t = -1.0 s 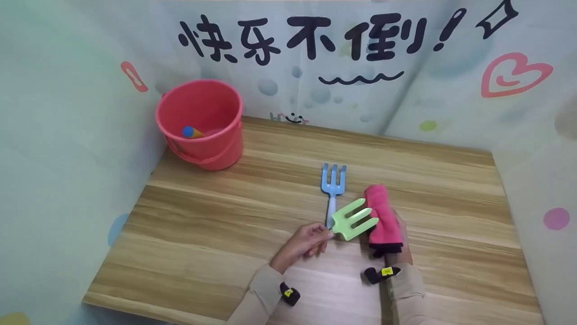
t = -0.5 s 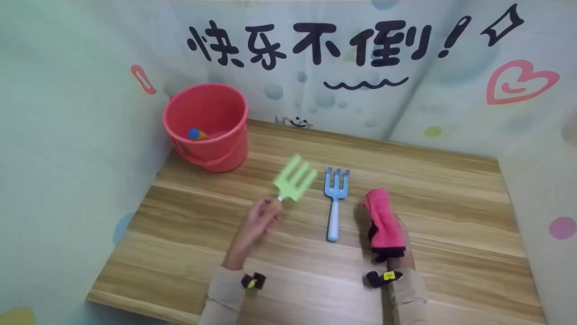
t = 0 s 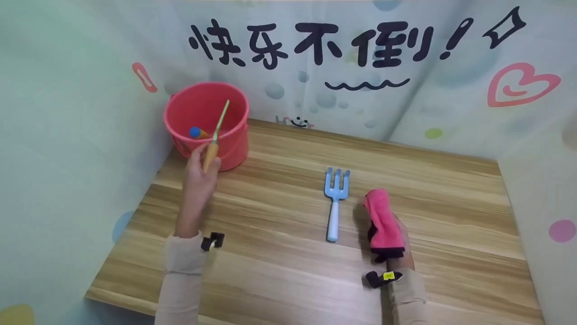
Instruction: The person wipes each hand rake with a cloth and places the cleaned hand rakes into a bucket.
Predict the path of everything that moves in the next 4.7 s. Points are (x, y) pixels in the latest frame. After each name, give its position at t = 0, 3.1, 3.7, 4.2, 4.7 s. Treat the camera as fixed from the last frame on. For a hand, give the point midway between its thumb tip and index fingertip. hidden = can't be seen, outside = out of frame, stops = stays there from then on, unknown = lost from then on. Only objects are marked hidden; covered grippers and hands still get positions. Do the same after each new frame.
pink cloth with black edge: (384, 223) hidden hidden (368, 228) (359, 232)
left hand: (213, 146) (328, 208) (326, 199) (329, 206) (334, 211)

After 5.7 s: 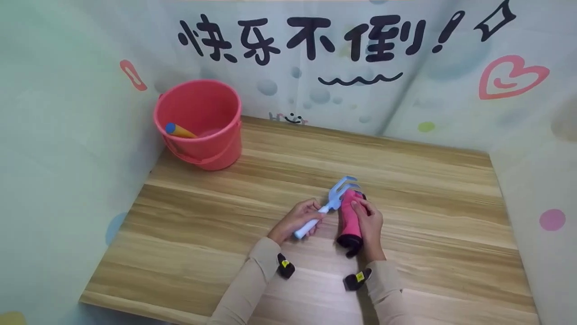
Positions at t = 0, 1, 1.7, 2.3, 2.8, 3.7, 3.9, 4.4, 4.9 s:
pink cloth with black edge: (352, 220) (351, 229) (352, 226) (354, 227) (357, 226) (368, 218) (360, 219) (346, 225) (346, 223)
right hand: (353, 194) (345, 201) (346, 197) (349, 197) (352, 198) (375, 194) (368, 195) (342, 199) (344, 196)

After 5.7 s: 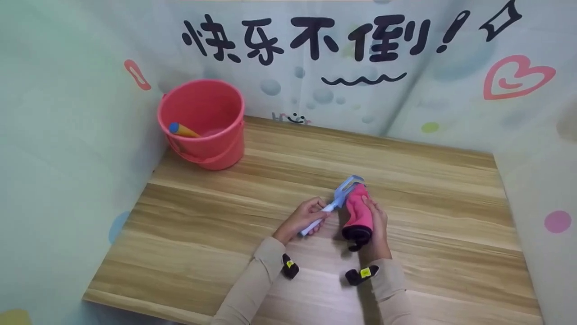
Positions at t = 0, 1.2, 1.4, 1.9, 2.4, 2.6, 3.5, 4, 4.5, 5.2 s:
pink cloth with black edge: (358, 216) (349, 223) (351, 221) (355, 217) (373, 225) (361, 222) (353, 226) (356, 219) (365, 220) (356, 224)
right hand: (363, 191) (349, 196) (353, 195) (359, 193) (369, 198) (364, 197) (351, 206) (360, 198) (366, 199) (355, 203)

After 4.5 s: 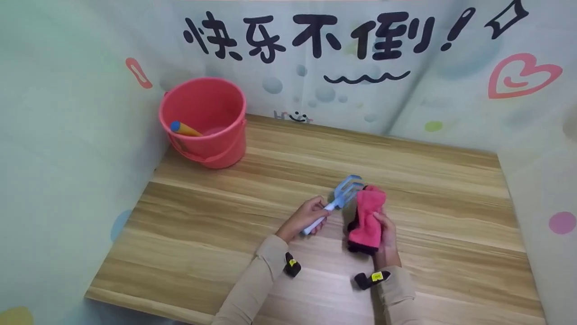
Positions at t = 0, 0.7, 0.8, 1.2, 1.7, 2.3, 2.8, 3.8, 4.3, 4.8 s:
pink cloth with black edge: (367, 219) (358, 223) (358, 222) (357, 216) (373, 214) (346, 218) (345, 213) (360, 196) (339, 203) (353, 203)
right hand: (368, 198) (357, 202) (359, 201) (365, 196) (378, 195) (345, 199) (345, 195) (357, 183) (337, 192) (352, 189)

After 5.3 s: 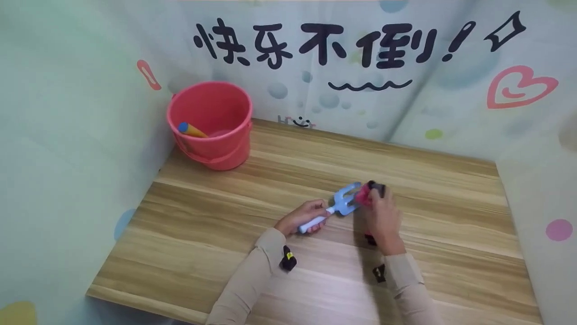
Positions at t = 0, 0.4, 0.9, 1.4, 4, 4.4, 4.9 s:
pink cloth with black edge: (368, 200) (376, 217) (334, 227) (351, 221) hidden (371, 221) (370, 220)
right hand: (369, 194) (383, 195) (340, 198) (357, 196) unknown

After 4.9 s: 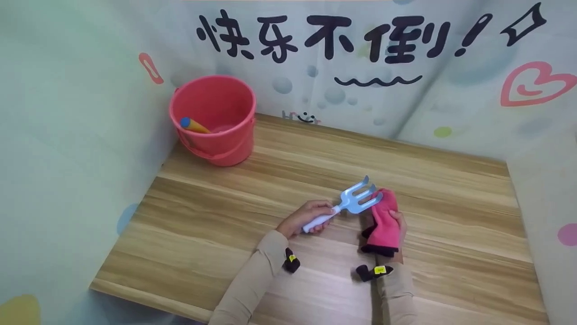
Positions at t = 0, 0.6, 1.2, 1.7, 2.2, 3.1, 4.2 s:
pink cloth with black edge: (374, 220) (373, 219) (361, 233) (368, 227) (377, 221) (386, 217) (362, 230)

